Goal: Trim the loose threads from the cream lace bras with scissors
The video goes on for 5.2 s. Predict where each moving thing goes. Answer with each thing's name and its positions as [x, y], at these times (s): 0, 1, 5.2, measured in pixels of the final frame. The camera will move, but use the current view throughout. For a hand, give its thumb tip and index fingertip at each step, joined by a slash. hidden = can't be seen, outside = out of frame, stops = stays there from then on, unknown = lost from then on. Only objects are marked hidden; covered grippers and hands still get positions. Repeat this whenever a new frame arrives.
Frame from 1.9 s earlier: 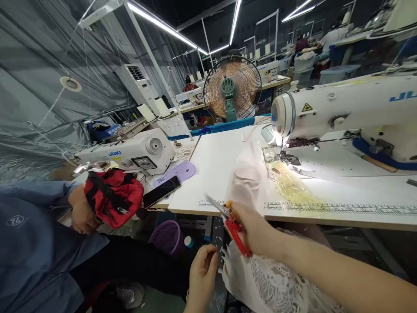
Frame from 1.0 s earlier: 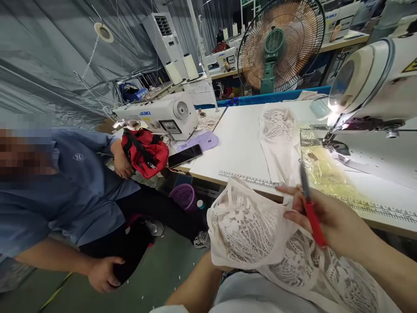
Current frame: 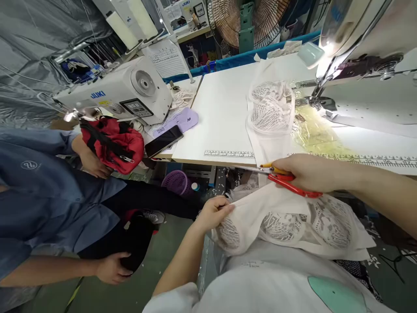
red and yellow scissors: [277, 176] [264, 179] hidden
cream lace bra: [277, 222] [305, 219] [290, 225]
left hand: [233, 206]/[231, 214] [270, 207]/[257, 207] [252, 202]/[256, 207]
right hand: [288, 186]/[290, 183] [277, 189]/[281, 188] unknown

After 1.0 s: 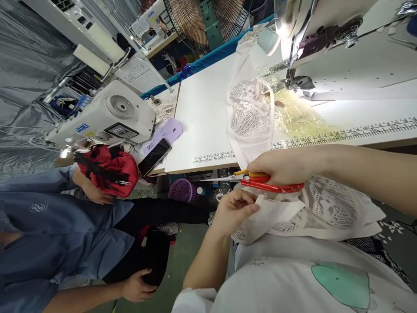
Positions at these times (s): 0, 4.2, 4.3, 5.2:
red and yellow scissors: [251, 179] hidden hidden [348, 164]
cream lace bra: [296, 213] [285, 221] [282, 219] [309, 219]
left hand: [261, 207]/[250, 208] [244, 205]/[250, 208] [247, 202]/[249, 204] [314, 190]/[305, 172]

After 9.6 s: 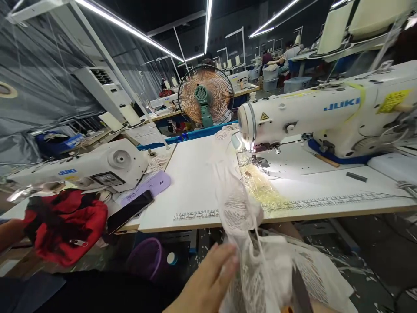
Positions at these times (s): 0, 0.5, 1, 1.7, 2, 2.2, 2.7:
red and yellow scissors: hidden hidden [267, 265] [255, 267] [246, 242] [247, 258] [242, 244]
cream lace bra: [240, 222] [237, 252] [232, 292] outside [260, 293] [261, 296] [272, 286]

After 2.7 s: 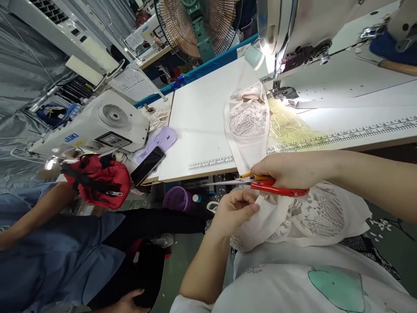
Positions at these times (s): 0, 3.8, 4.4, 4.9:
red and yellow scissors: [259, 183] [327, 214] [354, 234] [320, 179]
cream lace bra: [296, 216] [284, 228] [290, 228] [306, 233]
left hand: [264, 206]/[253, 208] [244, 212]/[251, 213] [282, 197]/[278, 170] [301, 197]/[282, 155]
right hand: [272, 189]/[271, 190] [308, 221]/[332, 219] [338, 245]/[343, 241] [292, 192]/[294, 188]

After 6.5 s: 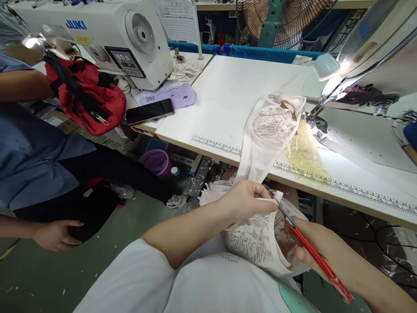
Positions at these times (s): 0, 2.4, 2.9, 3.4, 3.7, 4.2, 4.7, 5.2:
red and yellow scissors: [301, 239] [319, 241] [280, 255] [336, 253] [286, 216] [238, 260] [288, 207] [271, 212]
cream lace bra: [264, 239] [252, 225] [252, 225] hidden hidden hidden hidden hidden
cream lace bra: [270, 129] [252, 125] [246, 185] [257, 212] [239, 214] [216, 226] [242, 230] [261, 237]
left hand: [286, 210]/[269, 208] [244, 143]/[241, 145] [242, 256]/[257, 239] [236, 177]/[247, 181] [205, 197]/[218, 192] [215, 263]/[234, 220] [208, 206]/[207, 214] [245, 228]/[246, 221]
right hand: [286, 249]/[294, 249] [299, 234]/[307, 246] [259, 254]/[261, 253] [298, 247]/[293, 244] [273, 207]/[273, 206] [246, 252]/[253, 255] [276, 208]/[289, 217] [266, 222]/[275, 220]

